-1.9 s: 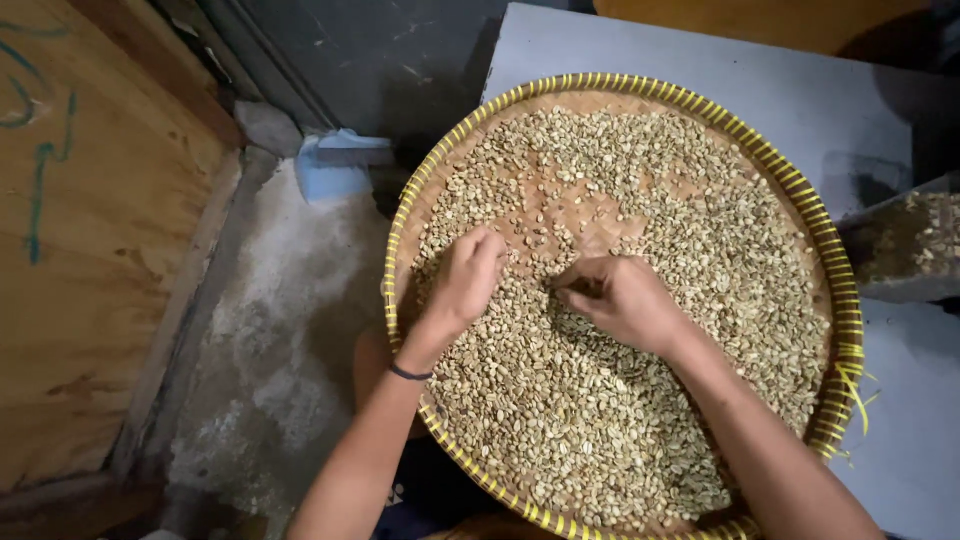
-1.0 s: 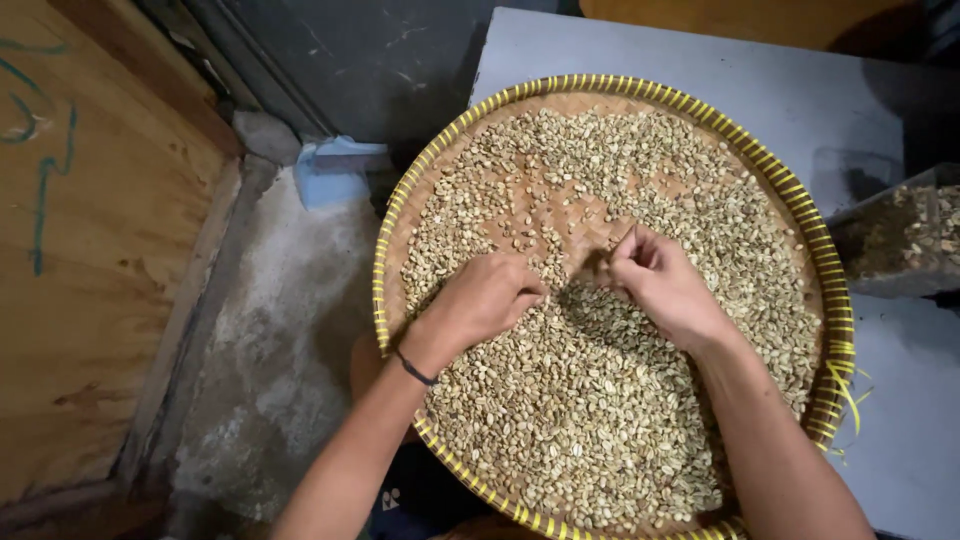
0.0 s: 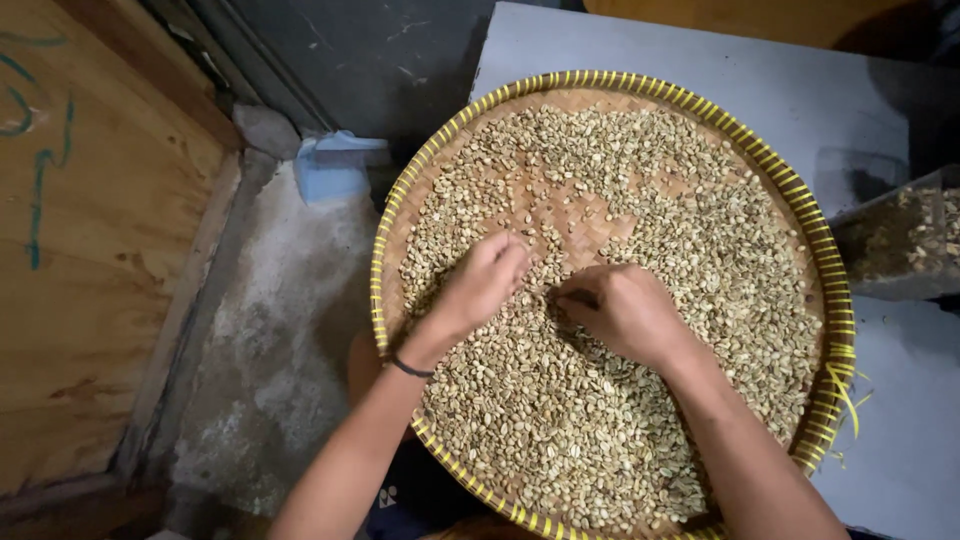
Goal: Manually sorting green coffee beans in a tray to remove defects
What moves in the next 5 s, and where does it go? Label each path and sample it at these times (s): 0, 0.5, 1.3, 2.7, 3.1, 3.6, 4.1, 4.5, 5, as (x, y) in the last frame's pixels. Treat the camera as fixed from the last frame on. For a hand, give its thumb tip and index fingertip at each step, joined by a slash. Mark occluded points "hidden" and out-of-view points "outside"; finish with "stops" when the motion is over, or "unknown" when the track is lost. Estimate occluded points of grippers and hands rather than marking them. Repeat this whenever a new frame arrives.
left hand: (519, 254)/(528, 266) (535, 296)/(542, 292) (517, 240)/(524, 258) (510, 211)/(517, 227) (519, 237)/(524, 238) (484, 192)/(498, 202) (490, 236)/(496, 235) (496, 251)/(499, 253) (456, 219)/(475, 230)
right hand: (563, 313)/(554, 299) (617, 278)/(597, 282) (578, 300)/(572, 291) (576, 250)/(585, 244) (594, 224)/(599, 225) (552, 217)/(550, 209) (554, 234)/(564, 236) (538, 263)/(537, 257) (498, 264)/(494, 258)

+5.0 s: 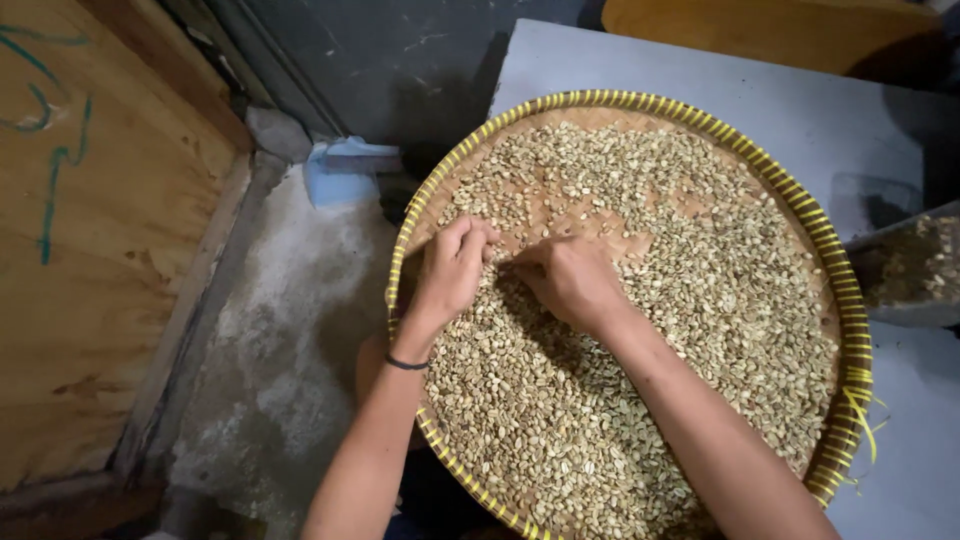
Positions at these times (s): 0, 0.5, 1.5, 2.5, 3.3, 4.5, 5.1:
left hand: (480, 232)/(497, 243) (497, 316)/(514, 301) (510, 290)/(525, 290) (500, 274)/(512, 275) (506, 292)/(512, 294) (546, 314)/(550, 315) (554, 305)/(553, 303)
right hand: (519, 278)/(514, 272) (578, 268)/(567, 276) (588, 307)/(589, 299) (571, 295)/(571, 296) (560, 320)/(549, 307) (571, 329)/(576, 319) (643, 265)/(636, 268)

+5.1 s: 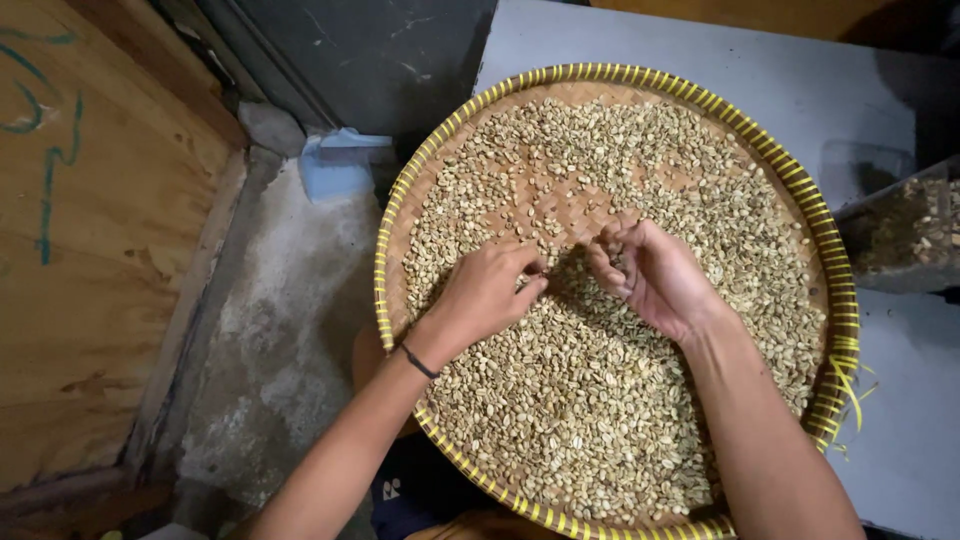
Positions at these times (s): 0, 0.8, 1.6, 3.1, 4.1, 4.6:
handful of defective coffee beans: (618, 261) hidden hidden hidden (589, 279) (645, 259)
left hand: (536, 282)/(536, 280) (506, 257)/(522, 263) (526, 303)/(525, 313) (559, 305)/(573, 304) (541, 255)/(583, 272) (570, 246)/(620, 243)
right hand: (621, 237)/(615, 241) (549, 316)/(545, 301) (630, 241)/(607, 251) (611, 248)/(600, 241) (608, 246)/(595, 246) (691, 230)/(645, 219)

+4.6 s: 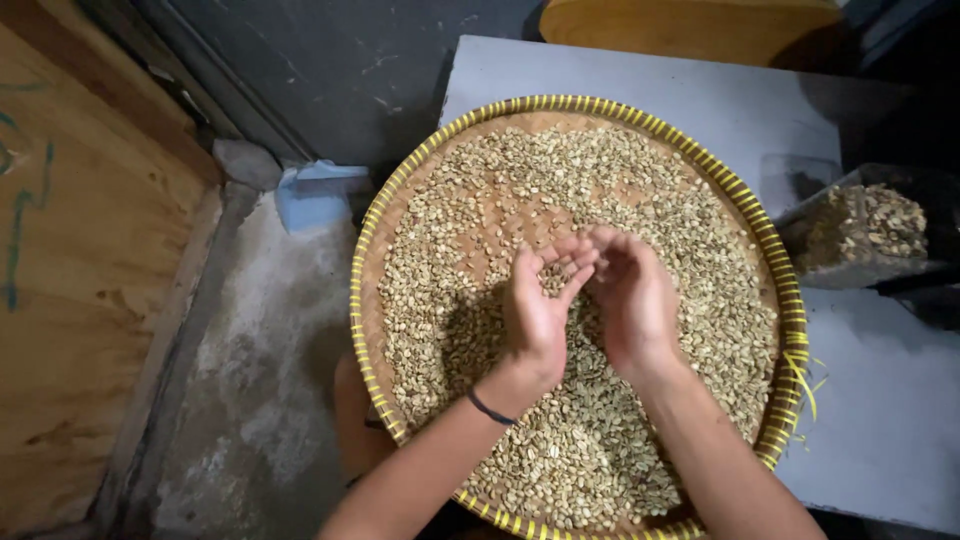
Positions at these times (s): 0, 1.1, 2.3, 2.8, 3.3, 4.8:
handful of defective coffee beans: (594, 270) outside hidden hidden hidden hidden
left hand: (526, 262)/(572, 257) (679, 364)/(680, 294) (609, 272)/(555, 221) (617, 299)/(614, 234) (489, 280)/(487, 255) (491, 229)/(488, 234)
right hand: (632, 241)/(591, 234) outside (629, 267)/(622, 249) (609, 316)/(618, 252) (581, 311)/(596, 260) (550, 222)/(544, 219)

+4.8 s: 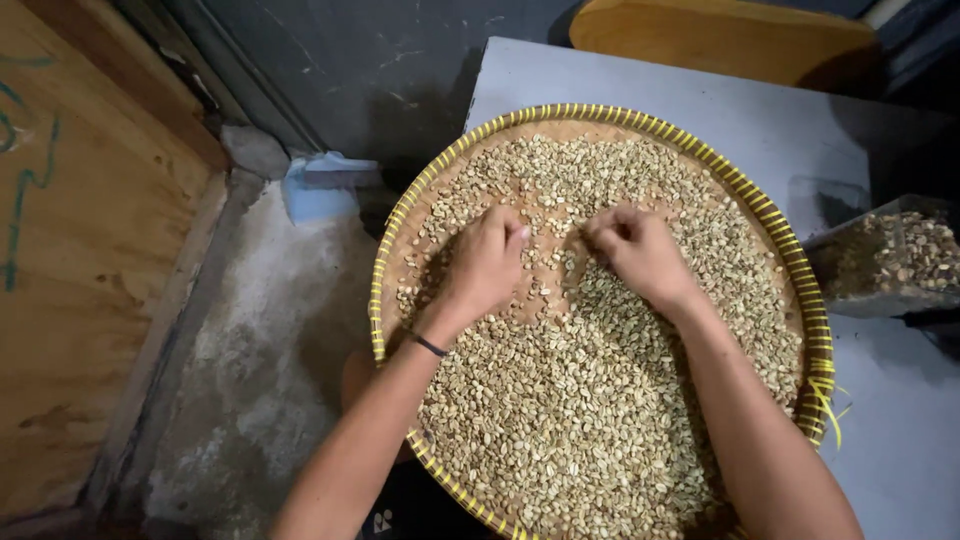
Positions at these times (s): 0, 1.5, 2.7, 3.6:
left hand: (523, 239)/(520, 244) (496, 287)/(508, 295) (532, 287)/(542, 300) (504, 345)/(516, 343)
right hand: (585, 236)/(578, 232) (560, 335)/(556, 328) (569, 357)/(563, 353) (542, 359)/(533, 344)

